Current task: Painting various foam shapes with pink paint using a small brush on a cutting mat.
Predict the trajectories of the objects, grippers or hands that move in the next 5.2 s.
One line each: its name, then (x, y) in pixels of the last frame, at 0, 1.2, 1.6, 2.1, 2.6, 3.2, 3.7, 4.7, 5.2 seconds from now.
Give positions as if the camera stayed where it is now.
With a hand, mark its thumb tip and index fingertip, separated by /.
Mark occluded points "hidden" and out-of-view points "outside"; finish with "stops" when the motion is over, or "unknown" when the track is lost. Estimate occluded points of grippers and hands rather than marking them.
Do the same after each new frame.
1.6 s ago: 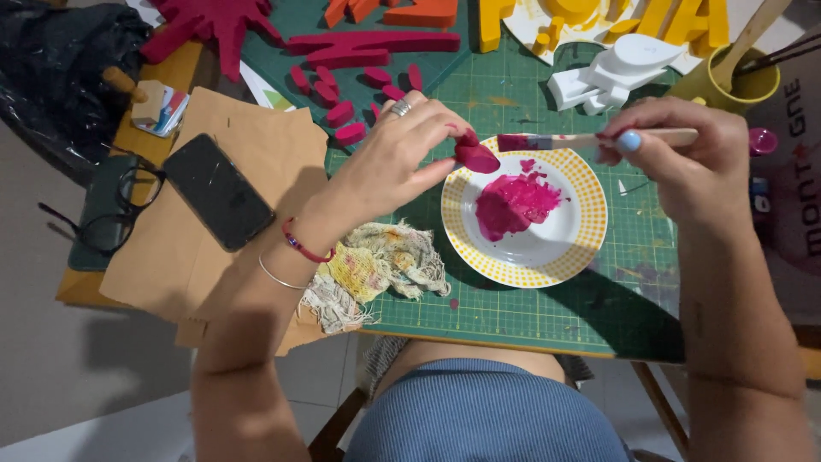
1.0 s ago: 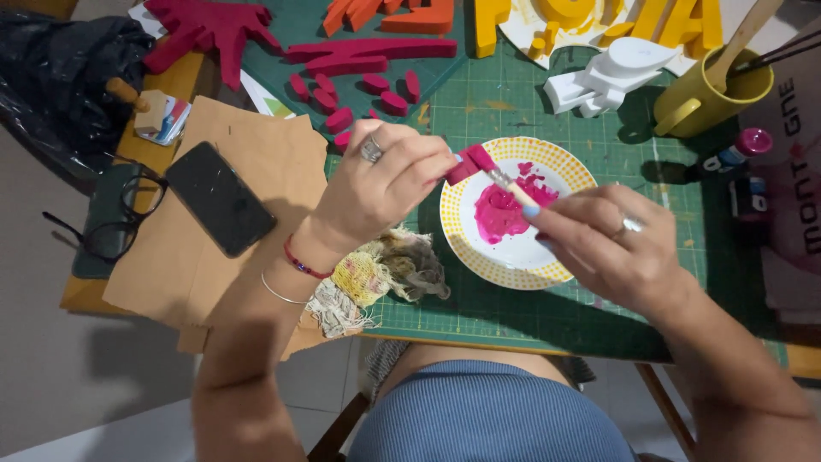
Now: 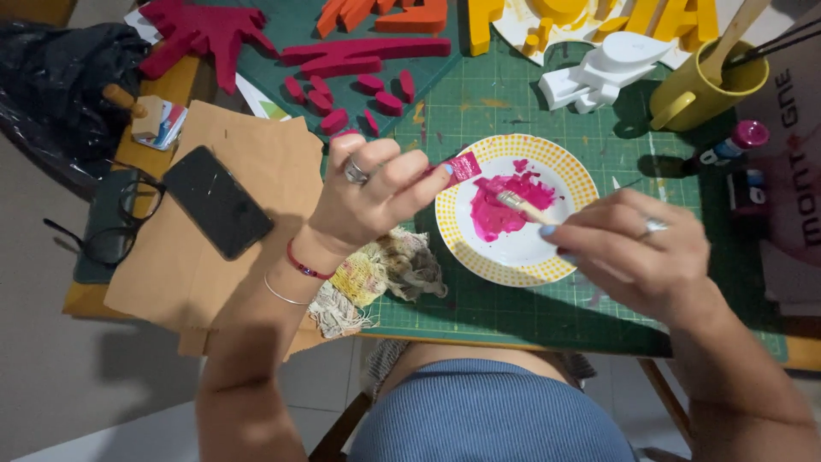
small wooden-handled paintbrush: (544, 219) (554, 211) (580, 197) (538, 197) (510, 210) (514, 208) (559, 198) (565, 188) (552, 194)
pink petal-shaped foam piece: (460, 168) (469, 151) (471, 152) (475, 150) (475, 149) (482, 150) (489, 162) (494, 170) (486, 163)
left hand: (431, 163)/(444, 168) (456, 165)/(451, 144) (463, 166)/(464, 149) (470, 165)/(465, 149) (475, 164)/(465, 151) (474, 166)/(468, 152) (475, 172)/(472, 158) (482, 184)/(474, 166) (482, 179)/(478, 161)
right hand: (562, 244)/(548, 231) (552, 222)/(537, 209) (585, 198)/(564, 197) (541, 212)/(531, 210) (507, 222)/(507, 220) (517, 225)/(509, 215) (565, 213)/(553, 199) (574, 191)/(561, 185) (563, 200)/(551, 193)

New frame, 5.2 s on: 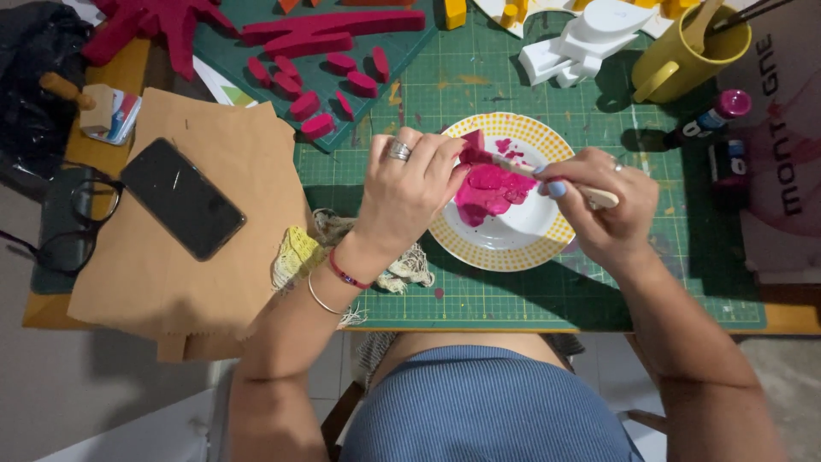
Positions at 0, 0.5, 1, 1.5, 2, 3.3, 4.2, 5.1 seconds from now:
small wooden-handled paintbrush: (539, 176) (548, 187) (564, 170) (599, 158) (528, 186) (577, 188) (577, 169) (611, 155)
pink petal-shaped foam piece: (470, 145) (471, 144) (469, 150) (485, 149) (477, 147) (485, 167) (484, 176) (455, 155)
left hand: (466, 162)/(461, 144) (452, 155)/(463, 143) (462, 156)/(462, 146) (454, 167)/(471, 164) (442, 148)/(473, 147) (459, 171)/(472, 168) (460, 177)/(473, 171) (439, 155)/(450, 142)
right hand: (551, 182)/(537, 175) (561, 190)/(547, 188) (578, 164)/(564, 163) (631, 154)/(620, 162) (517, 188)/(516, 180) (598, 181)/(571, 193) (595, 154)/(572, 166) (659, 144)/(625, 158)

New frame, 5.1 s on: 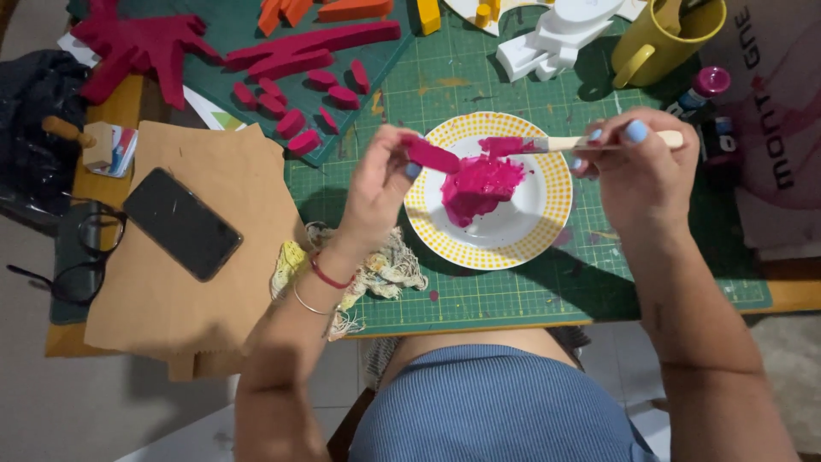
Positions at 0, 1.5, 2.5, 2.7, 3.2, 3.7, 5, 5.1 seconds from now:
small wooden-handled paintbrush: (581, 142) (522, 178) (521, 174) (541, 166) (550, 144) (505, 184) (489, 187) (505, 177)
pink petal-shaped foam piece: (432, 157) (435, 138) (434, 131) (440, 139) stops
left hand: (416, 158)/(426, 144) (411, 149)/(421, 128) (418, 149)/(413, 130) (421, 155)/(418, 140) (416, 160)/(414, 141) (432, 154)/(426, 137) (437, 158)/(420, 144) (437, 157)/(420, 144)
right hand: (625, 128)/(597, 144) (525, 183)/(514, 176) (531, 186)/(518, 179) (566, 162)/(551, 166) (567, 134)/(554, 138) (516, 192)/(502, 187) (499, 202)/(489, 198) (510, 191)/(502, 186)

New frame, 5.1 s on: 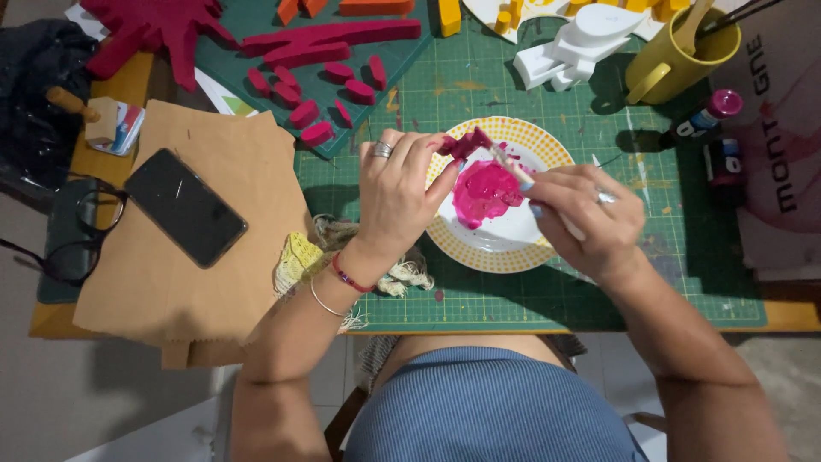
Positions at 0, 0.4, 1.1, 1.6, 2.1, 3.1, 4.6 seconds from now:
small wooden-handled paintbrush: (529, 184) (539, 179) (570, 164) (572, 155) (559, 166) (570, 157) (566, 161)
pink petal-shaped foam piece: (462, 146) (463, 147) (465, 148) (463, 145) (450, 135) (267, 54) (310, 73)
left hand: (458, 159)/(442, 145) (453, 159)/(439, 147) (449, 160)/(447, 138) (446, 151)/(444, 135) (434, 144)/(434, 126) (251, 58)/(245, 40) (292, 72)/(304, 56)
right hand: (533, 197)/(525, 192) (546, 192)/(538, 188) (594, 163)/(587, 162) (591, 147)/(581, 148) (565, 170)/(562, 163) (588, 154)/(583, 155) (584, 157)/(581, 158)

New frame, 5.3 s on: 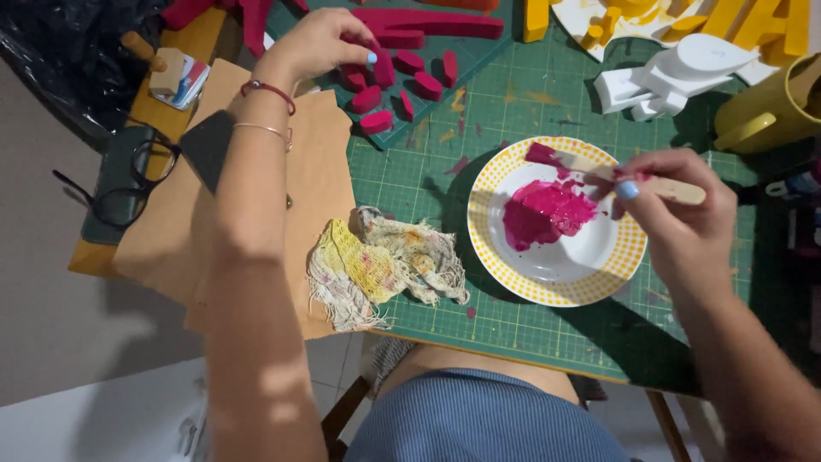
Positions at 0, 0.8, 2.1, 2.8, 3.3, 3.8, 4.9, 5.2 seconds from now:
small wooden-handled paintbrush: (613, 175) (452, 73) (490, 86) (487, 76) (484, 71) (455, 59) (436, 57) (432, 64)
pink petal-shaped foam piece: (380, 64) (403, 55) (402, 49) (380, 55) (386, 69) (384, 68) (392, 66) (391, 67)
left hand: (371, 54)/(374, 52) (392, 41)/(384, 48) (385, 40)/(399, 28) (368, 45)/(375, 34) (376, 55)/(385, 52) stops
right hand: (622, 181)/(626, 175) (443, 81)/(437, 64) (497, 82)/(483, 79) (490, 76)/(478, 73) (486, 70)/(474, 69) (461, 60)/(448, 54) (433, 55)/(426, 59) (428, 61)/(419, 64)

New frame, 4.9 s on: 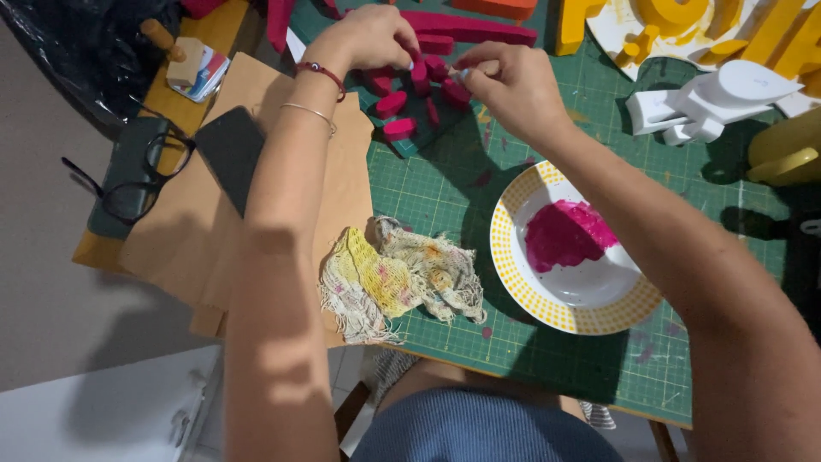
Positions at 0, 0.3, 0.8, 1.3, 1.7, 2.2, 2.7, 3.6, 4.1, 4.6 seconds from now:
small wooden-handled paintbrush: (471, 72) (466, 78) (447, 77) (452, 76) (458, 74) (410, 50) (412, 46) (418, 55) (397, 55) (422, 66)
left hand: (412, 60)/(415, 61) (408, 63)/(415, 61) (403, 58)/(417, 55) (397, 49)/(400, 47) (345, 47)/(355, 37) (343, 50)/(356, 46) (339, 49)/(355, 45) (344, 50)/(361, 48) stops
right hand: (468, 69)/(460, 72) (463, 76)/(452, 78) (448, 78)/(434, 78) (446, 72)/(435, 73) (450, 71)/(445, 70) (400, 45)/(397, 46) (401, 43)/(396, 42) (411, 54)/(400, 51) (390, 55)/(383, 49) (413, 63)/(405, 65)

